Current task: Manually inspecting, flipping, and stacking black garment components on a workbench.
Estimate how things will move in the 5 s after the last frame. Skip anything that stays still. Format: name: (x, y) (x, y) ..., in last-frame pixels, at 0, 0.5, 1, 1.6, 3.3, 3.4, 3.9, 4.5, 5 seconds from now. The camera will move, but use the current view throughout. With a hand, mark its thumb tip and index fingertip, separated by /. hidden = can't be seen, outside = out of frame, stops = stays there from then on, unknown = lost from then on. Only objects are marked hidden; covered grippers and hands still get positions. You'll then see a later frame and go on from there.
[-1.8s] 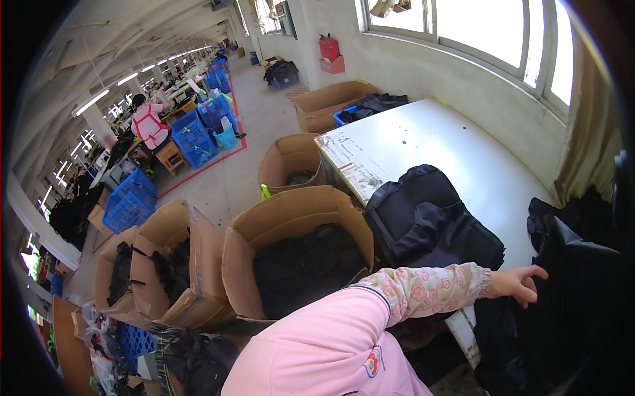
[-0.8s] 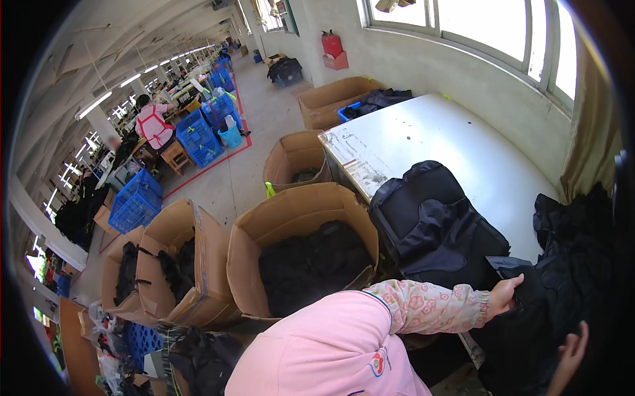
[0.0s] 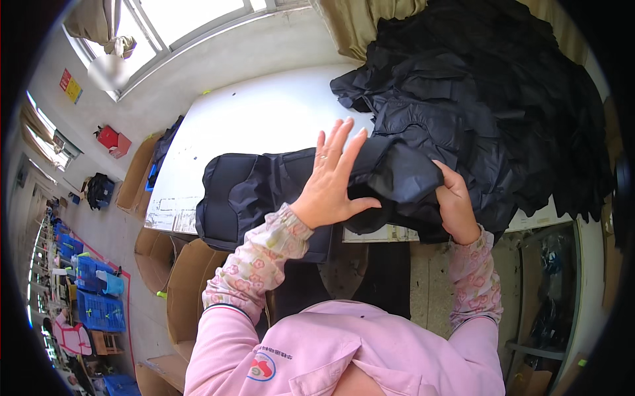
black padded fabric panel: (395, 183) (399, 217) (393, 225) (394, 227) (432, 162) (425, 160) (308, 131) (271, 198) (268, 199)
left hand: (376, 196)/(364, 135) (362, 183)/(368, 175) (360, 151)/(390, 172) (345, 146)/(359, 148) (303, 154)/(311, 153) (312, 158)/(320, 158) (339, 187)/(341, 185) (236, 200)/(222, 175) (311, 240)/(311, 212)
right hand: (433, 185)/(419, 164) (476, 166)/(480, 150) (430, 176)/(440, 143) (434, 198)/(436, 186) (471, 60)/(438, 45) (430, 28)/(397, 21) outside (318, 212)/(332, 192) (408, 217)/(405, 215)

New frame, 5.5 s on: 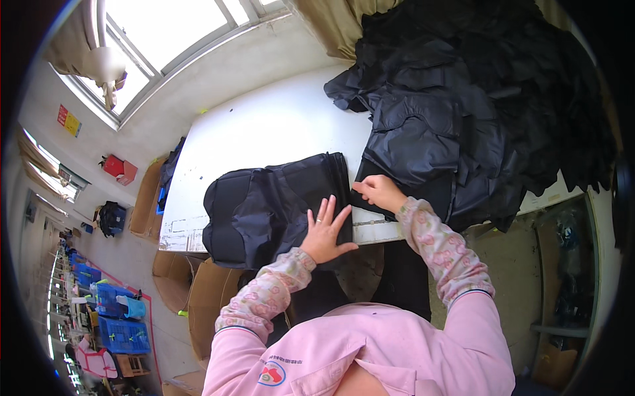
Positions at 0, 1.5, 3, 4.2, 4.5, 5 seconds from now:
black padded fabric panel: (412, 153) (433, 168) (378, 220) (356, 213) (420, 160) (381, 160)
left hand: (355, 246)/(350, 208) (379, 167)/(379, 162) (331, 168)/(340, 157) (284, 129)/(307, 141) (302, 196)/(330, 188) (388, 201)/(405, 202)
right hand: (354, 188)/(362, 193) (444, 181)/(447, 174) (437, 184)/(436, 169) (414, 171)/(414, 160) (469, 51)/(450, 46) (447, 79)/(436, 75)

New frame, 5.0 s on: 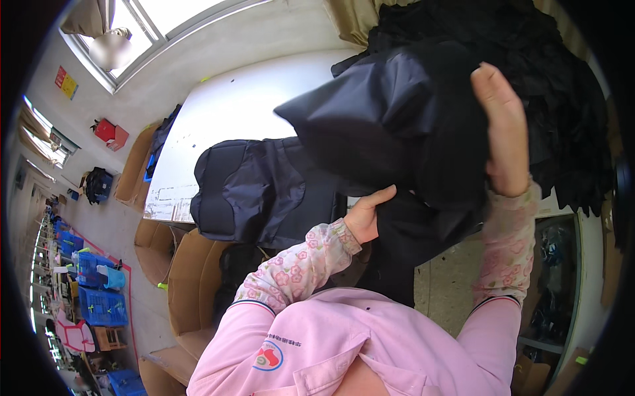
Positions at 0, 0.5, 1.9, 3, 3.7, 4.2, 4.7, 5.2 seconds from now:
black padded fabric panel: (402, 139) (361, 173) (266, 146) (281, 184) (191, 259) hidden hidden hidden
stack of black fabric panels: (266, 198) (266, 198) (266, 198) (272, 195) (171, 266) (235, 290) (228, 262) (228, 262)
black padded fabric panel: hidden hidden (398, 163) (398, 163) (398, 163) (398, 163) (398, 163) (430, 174)
left hand: (390, 186)/(407, 189) (243, 132)/(271, 136) (184, 161)/(181, 145) (274, 209)/(284, 210) (202, 282)/(200, 278) (249, 298)/(248, 310) (219, 256)/(216, 254) (378, 229)/(389, 205)
right hand: (473, 74)/(461, 69) (461, 136)/(459, 137) (350, 146)/(363, 113) (310, 153)/(306, 136) (207, 247)/(196, 224) (244, 263)/(234, 246) (414, 194)/(417, 189) (453, 220)/(458, 226)

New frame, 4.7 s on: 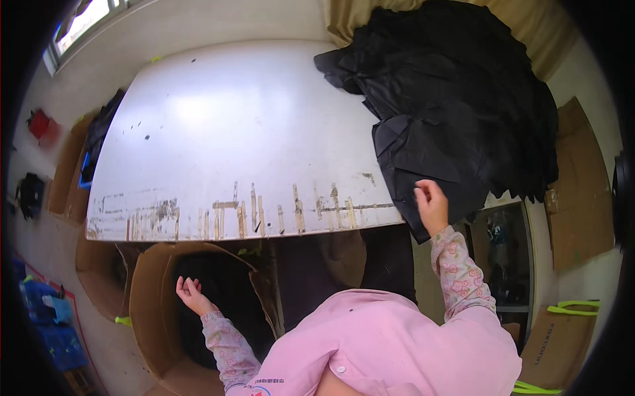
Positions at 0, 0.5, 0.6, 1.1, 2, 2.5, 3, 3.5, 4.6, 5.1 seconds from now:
black padded fabric panel: (422, 168) (436, 176) (447, 176) (533, 165) (404, 183) (389, 185) (428, 225) (410, 209) (374, 195) (343, 154)
left hand: (189, 280)/(184, 277) (395, 228)/(406, 205) (418, 212)/(433, 184) (467, 124)/(453, 63) (377, 195)/(366, 156) (330, 162)/(335, 158) (384, 229)/(387, 198) (314, 136)/(333, 145) (322, 187)/(359, 176) (192, 149)/(197, 140)
right hand: (418, 193)/(420, 189) (444, 213)/(447, 218) (453, 206)/(457, 208) (529, 148)/(531, 137) (353, 193)/(355, 166) (377, 188)/(373, 185) (404, 133)/(405, 129) (418, 179)/(417, 170) (393, 165)/(396, 163) (422, 157)/(418, 140)

